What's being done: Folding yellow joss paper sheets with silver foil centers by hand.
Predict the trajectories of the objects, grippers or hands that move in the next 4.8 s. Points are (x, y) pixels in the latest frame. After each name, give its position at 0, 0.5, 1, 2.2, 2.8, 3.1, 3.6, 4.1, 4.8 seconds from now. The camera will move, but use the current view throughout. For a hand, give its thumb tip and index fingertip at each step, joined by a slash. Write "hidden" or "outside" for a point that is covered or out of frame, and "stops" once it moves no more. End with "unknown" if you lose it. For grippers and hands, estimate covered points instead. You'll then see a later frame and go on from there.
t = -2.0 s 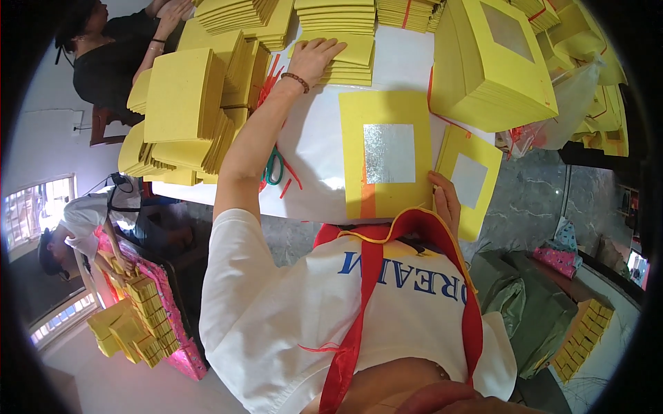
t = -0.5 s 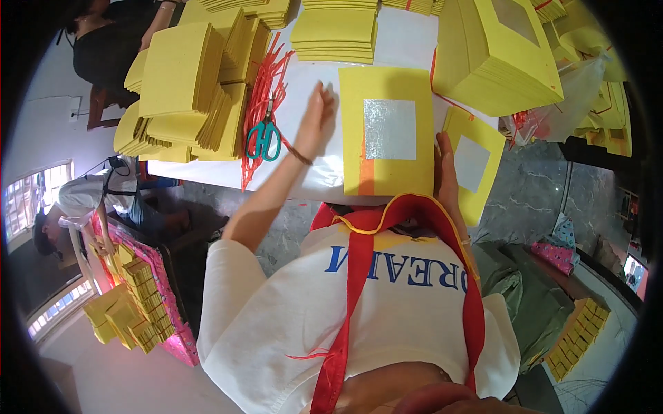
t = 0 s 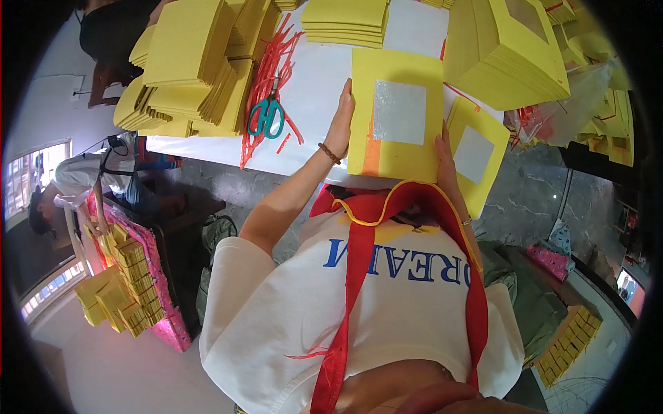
yellow joss paper sheet: (397, 113) (397, 113) (399, 114) (397, 111) (393, 133) (394, 117) stops
right hand: (438, 134)/(435, 117) (430, 137)/(437, 116) (424, 159)/(421, 144) (426, 150)/(426, 136) (421, 177)/(420, 163) (428, 133)/(430, 119) (425, 134)/(430, 120) (425, 134)/(429, 119) (397, 172)/(407, 138)

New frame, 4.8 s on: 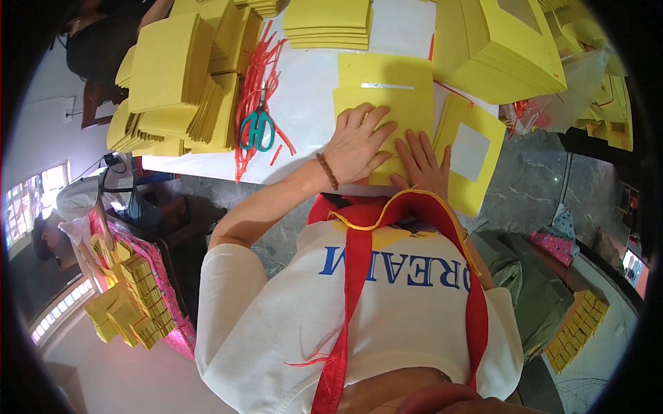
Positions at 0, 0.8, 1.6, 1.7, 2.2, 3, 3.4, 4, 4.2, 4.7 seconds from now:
yellow joss paper sheet: (383, 122) outside (330, 14) (330, 13) (326, 11) stops
left hand: (387, 157)/(397, 124) (316, 12)/outside (325, 44)/(334, 14) (325, 44)/(334, 13) (316, 48)/(312, 28) (348, 100)/(344, 83) (351, 163)/(360, 145) (353, 179)/(360, 161) (353, 173)/(354, 163) (349, 159)/(351, 158)
right hand: (391, 175)/(398, 141) (462, 150)/(452, 130) (439, 149)/(434, 138) (439, 148)/(434, 137) (445, 139)/(440, 124) (424, 142)/(432, 119) (413, 158)/(410, 144) (424, 150)/(416, 142) (436, 144)/(419, 141) (445, 142)/(417, 139)

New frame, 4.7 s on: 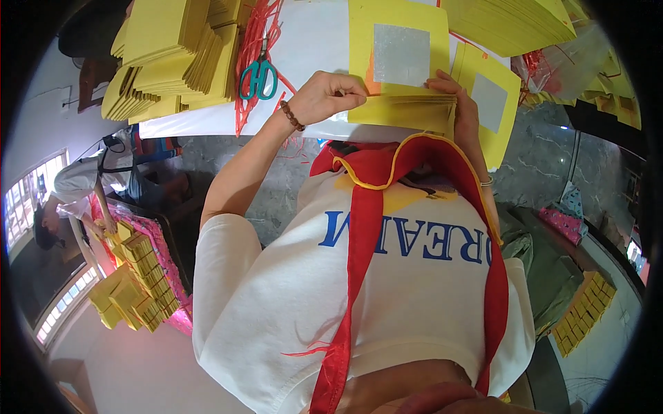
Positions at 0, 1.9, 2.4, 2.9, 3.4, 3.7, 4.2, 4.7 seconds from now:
yellow joss paper sheet: (400, 54) (399, 74) (398, 69) (397, 66) (396, 70) (401, 73) (397, 70) (395, 11)
left hand: (359, 102)/(361, 102) (357, 100)/(361, 89) (363, 74)/(359, 80) (408, 94)/(408, 58) (400, 103)/(407, 67) (382, 72)/(377, 33) (386, 109)/(408, 75) (366, 27)/(369, 24)
right hand: (460, 88)/(430, 85) (428, 122)/(431, 106) (428, 90)/(435, 72) (428, 89)/(434, 71) (393, 107)/(403, 74) (397, 105)/(406, 75) (396, 102)/(405, 72) (464, 90)/(458, 70)

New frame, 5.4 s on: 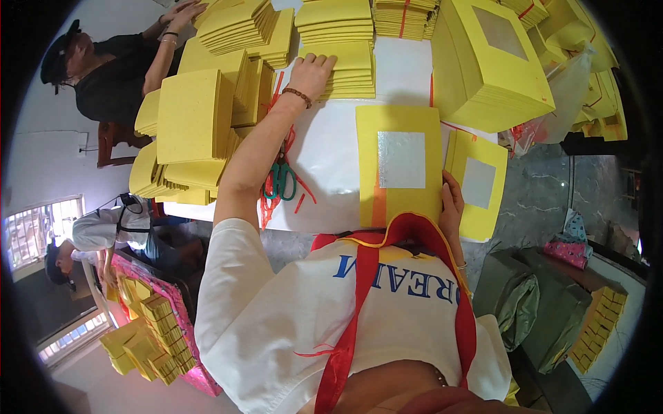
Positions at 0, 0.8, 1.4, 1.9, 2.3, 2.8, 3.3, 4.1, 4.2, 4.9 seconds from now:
left hand: (323, 70)/(333, 58) (326, 84)/(330, 52) (349, 153)/(355, 150) (347, 159)/(360, 153) (353, 153)/(360, 146) (355, 201)/(357, 182) (372, 218)/(372, 208) (365, 192)/(365, 193) (365, 191)/(365, 192) (355, 186)/(374, 168)
right hand: (445, 185)/(442, 172) (471, 210)/(466, 178) outside (485, 170)/(470, 136) (442, 160)/(433, 145) (421, 203)/(417, 190) (429, 193)/(421, 185) (443, 200)/(429, 172) (443, 200)/(430, 172) (436, 194)/(434, 175)

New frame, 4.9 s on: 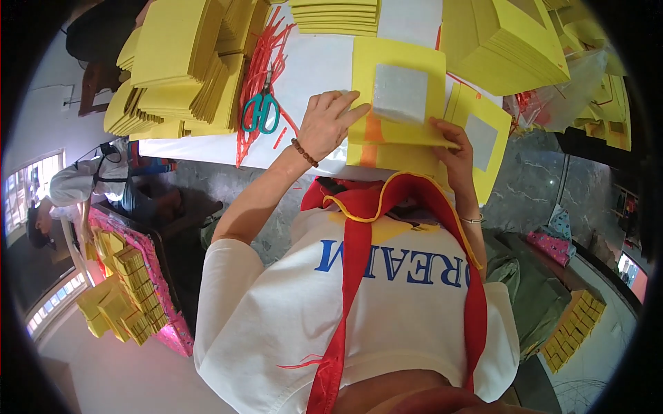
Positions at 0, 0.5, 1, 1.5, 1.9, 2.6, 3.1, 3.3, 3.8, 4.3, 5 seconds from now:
yellow joss paper sheet: (399, 95) (396, 116) (399, 106) (398, 107) (395, 108) (395, 109) (395, 108) (396, 105) (380, 23) outside outside
left hand: (345, 123)/(368, 104) (352, 145)/(358, 134) (360, 109)/(352, 114) (358, 104)/(347, 79) (410, 139)/(420, 102) (398, 144)/(413, 109) (394, 139)/(418, 112) (395, 135)/(411, 111) (335, 38)/(362, 16) outside (335, 12)/outside
right hand: (433, 143)/(433, 123) (420, 163)/(420, 149) (423, 131)/(432, 112) (424, 130)/(432, 112) (421, 128)/(430, 110) (389, 162)/(409, 123) (431, 141)/(431, 116) (426, 130)/(429, 108) (470, 128)/(458, 105) (459, 141)/(444, 126) (449, 135)/(436, 125)

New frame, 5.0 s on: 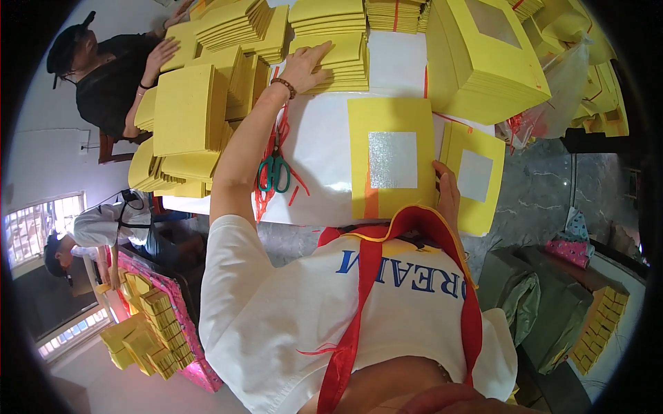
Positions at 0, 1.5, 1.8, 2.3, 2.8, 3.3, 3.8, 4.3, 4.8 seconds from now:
left hand: (327, 68)/(328, 47) (327, 74)/(341, 61) (326, 77)/(339, 69) (326, 80)/(339, 71) (332, 88)/(342, 78) (331, 87)/(345, 77) (334, 80)/(337, 46) (337, 150)/(341, 132) (351, 157)/(350, 140)
right hand: (445, 175)/(433, 166) (439, 175)/(431, 166) (437, 176)/(431, 167) (437, 175)/(431, 167) (436, 176)/(431, 167) (435, 177)/(431, 167) (433, 173)/(430, 161) (441, 150)/(432, 138) (420, 164)/(425, 143)

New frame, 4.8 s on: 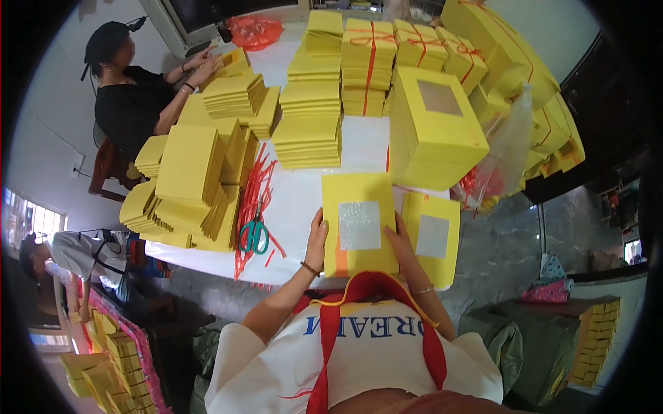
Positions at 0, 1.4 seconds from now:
right hand: (385, 228)/(389, 211) (400, 231)/(402, 212)

